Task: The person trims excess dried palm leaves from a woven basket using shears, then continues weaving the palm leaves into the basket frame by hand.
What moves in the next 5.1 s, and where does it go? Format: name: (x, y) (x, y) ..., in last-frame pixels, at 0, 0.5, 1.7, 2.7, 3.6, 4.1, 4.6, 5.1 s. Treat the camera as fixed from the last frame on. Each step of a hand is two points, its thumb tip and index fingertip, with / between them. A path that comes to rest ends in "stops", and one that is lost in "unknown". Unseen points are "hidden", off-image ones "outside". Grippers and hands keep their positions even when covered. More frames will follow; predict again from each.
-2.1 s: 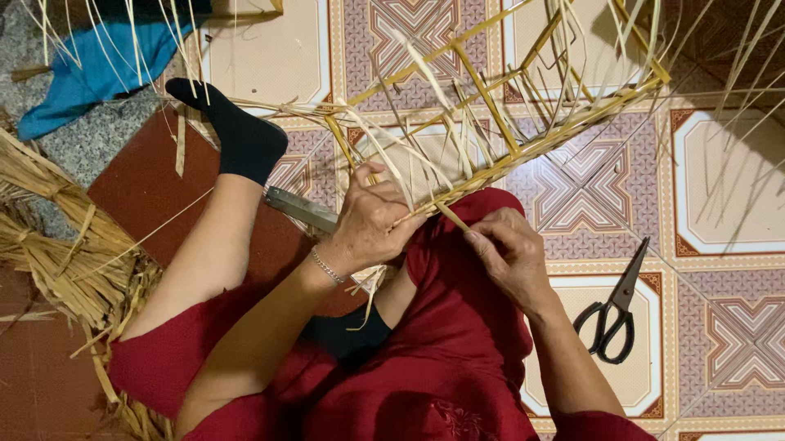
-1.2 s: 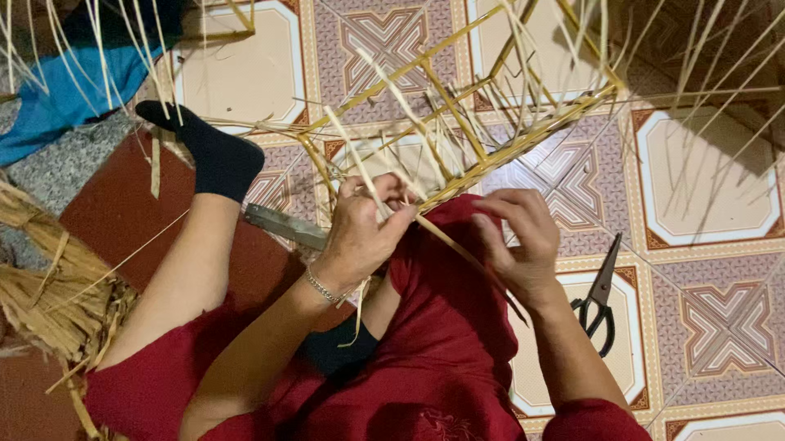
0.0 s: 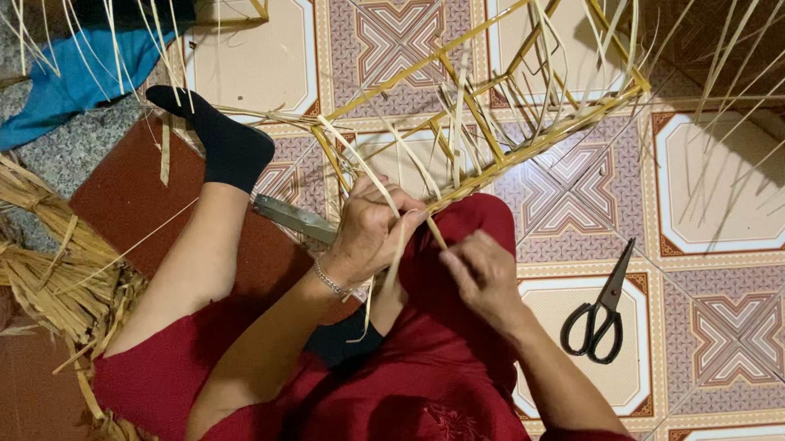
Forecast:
dried palm leaf strip: (437, 234) (497, 272) (435, 214) (433, 219) (438, 240) (449, 234) (445, 214) (494, 222)
left hand: (424, 214)/(415, 212) (382, 205)/(414, 177) (411, 186)/(422, 178) (423, 204)/(426, 193) (419, 218)/(412, 200) (425, 213)/(420, 201) (424, 216)/(420, 207) (386, 211)/(420, 177)
right hand: (445, 254)/(452, 251) (506, 271)/(488, 257) (446, 228)/(444, 210) (438, 222)/(444, 208) (448, 293)/(454, 279) (462, 269)/(472, 240) (456, 220)/(470, 220) (509, 236)/(498, 220)

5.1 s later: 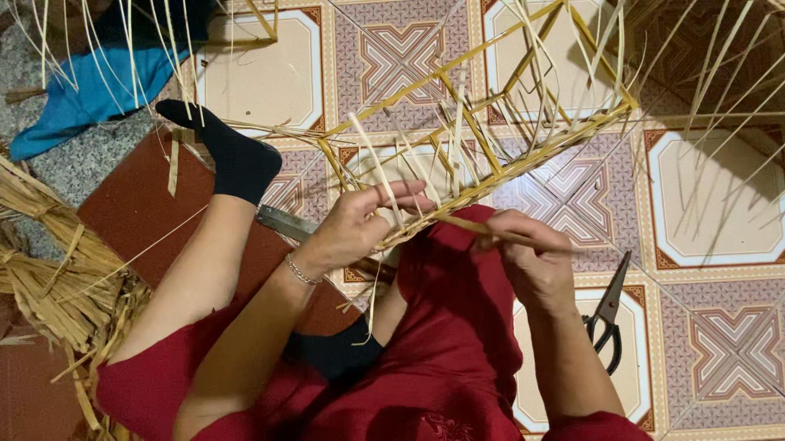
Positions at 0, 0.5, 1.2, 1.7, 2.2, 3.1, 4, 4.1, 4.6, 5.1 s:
dried palm leaf strip: (491, 232) (448, 228) (422, 198) (431, 208) (434, 218) (462, 226) (448, 220) (452, 220) (464, 221) (481, 259)
left hand: (387, 221)/(418, 189) (413, 206)/(426, 166) (402, 182)/(420, 175) (422, 196)/(424, 183) (439, 210)/(436, 201) (428, 220)/(441, 215) (434, 224)/(443, 208) (437, 218)/(442, 212) (441, 205)/(442, 209) (437, 197)/(440, 188)
right hand: (505, 245)/(494, 229) (480, 251)/(482, 263) (467, 216)/(459, 213) (454, 227)/(455, 215) (447, 229)/(451, 214) (488, 237)/(493, 241) (451, 222)/(463, 225) (457, 224)/(468, 227) (475, 225)/(491, 232) (495, 264)/(481, 256)

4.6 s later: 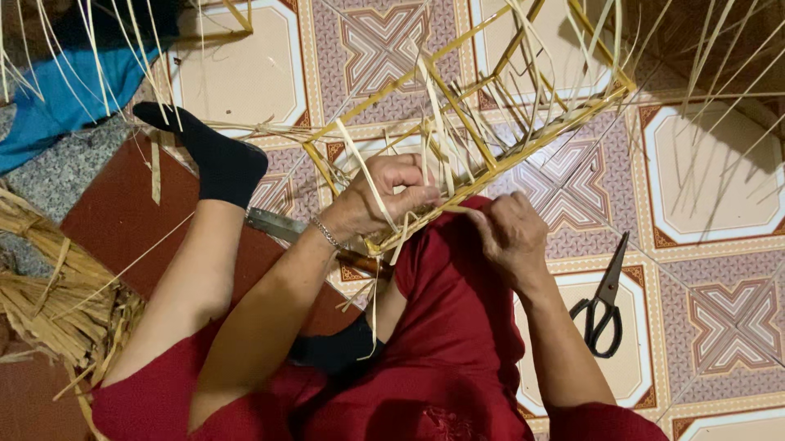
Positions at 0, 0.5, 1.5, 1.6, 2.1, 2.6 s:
dried palm leaf strip: (460, 211) (478, 250) (437, 179) (436, 177) (452, 209) (454, 217)
left hand: (435, 196)/(437, 200) (430, 188)/(434, 178) (426, 193)/(432, 168) (420, 187)/(429, 171) (422, 192)/(431, 176) (439, 197)/(437, 188)
right hand: (472, 214)/(488, 220) (493, 255)/(478, 246) (446, 193)/(454, 216) (443, 191)/(448, 214) (452, 220)/(454, 206) (449, 217)/(453, 205)

